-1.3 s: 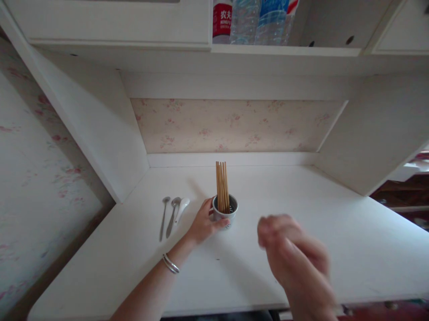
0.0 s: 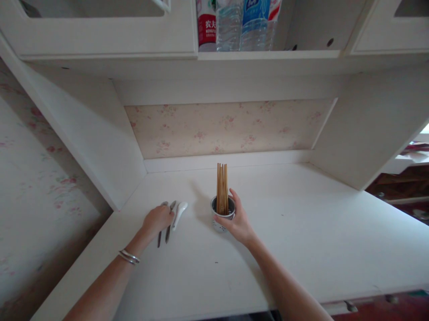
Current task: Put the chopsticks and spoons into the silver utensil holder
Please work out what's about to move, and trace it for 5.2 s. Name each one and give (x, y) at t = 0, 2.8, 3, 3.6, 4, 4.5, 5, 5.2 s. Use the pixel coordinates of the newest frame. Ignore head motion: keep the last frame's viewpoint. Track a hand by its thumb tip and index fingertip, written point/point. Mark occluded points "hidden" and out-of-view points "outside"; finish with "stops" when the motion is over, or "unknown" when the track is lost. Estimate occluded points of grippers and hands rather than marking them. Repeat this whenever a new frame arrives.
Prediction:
wide-handled metal spoon: (170, 221) (213, 195) stops
thin-handled metal spoon: (160, 234) (156, 198) (208, 182) (228, 193) (231, 188) stops
white ceramic soup spoon: (180, 212) (180, 212) (180, 212) (180, 212) (180, 212) (182, 208) (181, 201) (190, 187)
right hand: (216, 218)/(231, 190) (163, 199)/(164, 203) (215, 184)/(214, 185) (232, 201)/(230, 202) (217, 216)/(226, 195) (216, 220)/(224, 198) stops

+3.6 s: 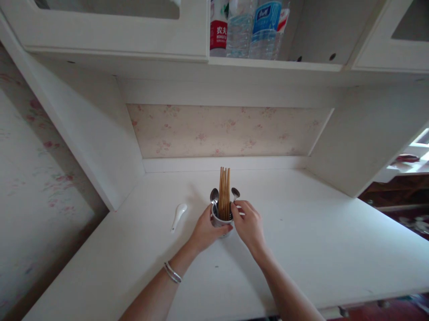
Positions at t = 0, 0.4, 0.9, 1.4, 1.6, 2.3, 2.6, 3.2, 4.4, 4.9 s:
silver utensil holder: (222, 221) (224, 221) (224, 222) (223, 220) (223, 219) (225, 223) (228, 218) (276, 193) stops
bunch of wooden chopsticks: (225, 193) (225, 193) (225, 193) (225, 193) (225, 193) (225, 193) (225, 193) (291, 170) stops
wide-handled metal spoon: (214, 199) (214, 199) (214, 199) (214, 199) (214, 199) (214, 199) (214, 199) (280, 175) stops
thin-handled metal spoon: (235, 196) (238, 192) (238, 192) (238, 192) (238, 192) (238, 192) (238, 192) (292, 174) stops
white ceramic soup spoon: (179, 214) (179, 214) (182, 210) (182, 202) (193, 189) (224, 210) (235, 207) (283, 186) stops
left hand: (232, 227)/(225, 206) (230, 229)/(222, 204) (188, 222)/(181, 221) (181, 206)/(179, 213) (198, 192)/(195, 203) (224, 208)/(223, 211) (216, 208)/(217, 203) (212, 224)/(215, 220) (206, 228)/(211, 232) (204, 226)/(209, 229)
right hand: (234, 204)/(231, 204) (219, 219)/(228, 198) (218, 222)/(226, 201) (218, 223)/(226, 201) (217, 223)/(227, 201) (218, 224)/(224, 203) (226, 216)/(233, 200) (270, 190)/(281, 184) (214, 224)/(209, 226) (211, 221)/(205, 223)

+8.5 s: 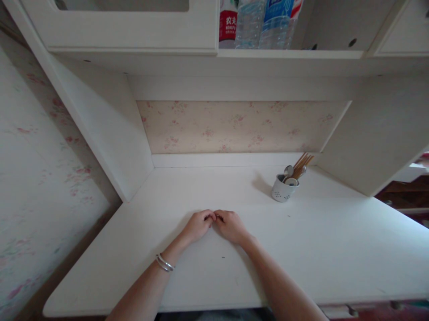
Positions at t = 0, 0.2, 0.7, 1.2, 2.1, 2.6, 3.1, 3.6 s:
silver utensil holder: (284, 190) (284, 190) (284, 190) (284, 190) (284, 190) (284, 190) (284, 190) (266, 189)
bunch of wooden chopsticks: (301, 166) (301, 166) (301, 166) (301, 166) (301, 166) (301, 166) (301, 166) (277, 166)
wide-handled metal spoon: (288, 171) (288, 171) (288, 171) (288, 171) (288, 171) (288, 171) (288, 171) (268, 171)
white ceramic soup spoon: (292, 182) (292, 182) (292, 182) (292, 182) (292, 182) (292, 182) (292, 182) (274, 181)
left hand: (211, 219)/(216, 222) (211, 219)/(216, 222) (211, 219)/(216, 222) (211, 219)/(216, 222) (211, 219)/(216, 222) (211, 220)/(217, 222) (214, 222)/(220, 224) (217, 215)/(219, 206)
right hand: (216, 218)/(211, 221) (216, 218)/(211, 220) (216, 218)/(212, 221) (217, 218)/(211, 221) (216, 217)/(211, 221) (220, 211)/(216, 212) (275, 190)/(302, 187) (256, 189)/(262, 185)

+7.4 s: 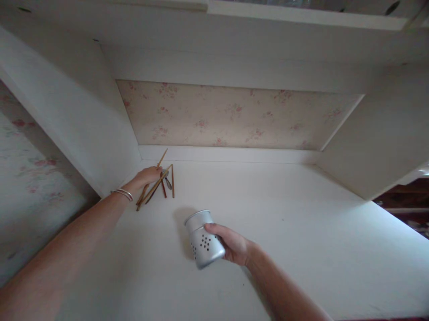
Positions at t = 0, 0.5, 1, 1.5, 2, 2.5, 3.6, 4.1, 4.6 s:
silver utensil holder: (204, 239) (205, 239) (204, 239) (200, 212) (186, 165) stops
left hand: (165, 170)/(161, 176) (150, 167)/(152, 171) unknown
right hand: (206, 225)/(199, 233) (205, 226)/(197, 233) (206, 226)/(198, 233) (199, 208)/(199, 199) (180, 169)/(193, 159) (186, 187)/(197, 173) (194, 235)/(193, 241) stops

